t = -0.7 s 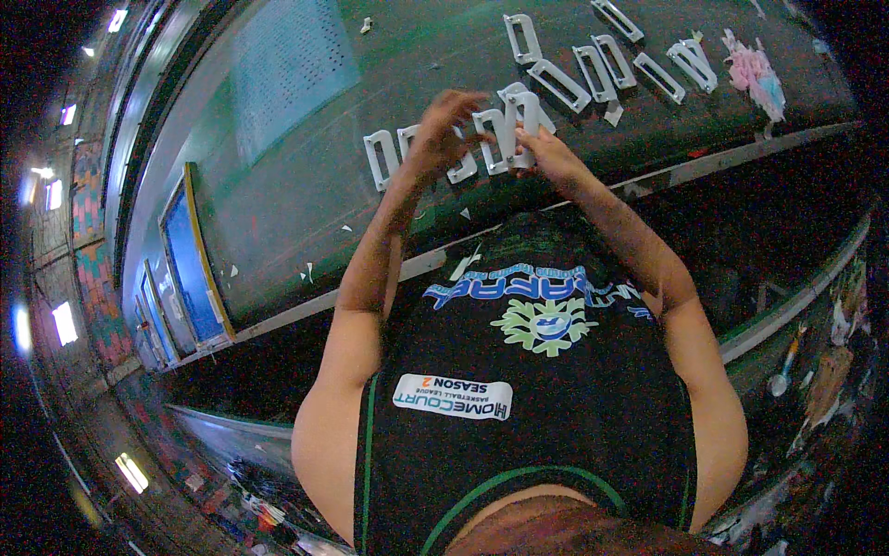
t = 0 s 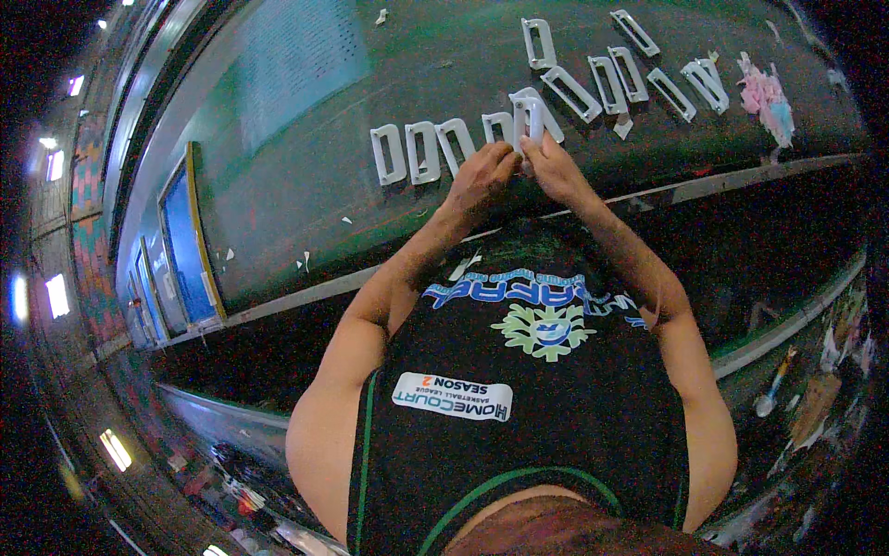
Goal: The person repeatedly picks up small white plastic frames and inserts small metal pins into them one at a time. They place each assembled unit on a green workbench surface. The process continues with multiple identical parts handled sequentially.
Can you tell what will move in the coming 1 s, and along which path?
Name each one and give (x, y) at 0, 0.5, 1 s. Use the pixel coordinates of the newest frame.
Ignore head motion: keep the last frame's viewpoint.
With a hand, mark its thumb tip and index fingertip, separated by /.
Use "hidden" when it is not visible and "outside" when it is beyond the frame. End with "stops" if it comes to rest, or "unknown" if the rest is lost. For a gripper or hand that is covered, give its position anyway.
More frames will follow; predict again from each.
white plastic frame: (529, 122) (504, 131) (486, 72)
left hand: (513, 173)/(515, 162) (504, 178)/(508, 164) (460, 109)/(461, 104)
right hand: (524, 139)/(524, 138) (505, 130)/(515, 145) (487, 82)/(502, 71)

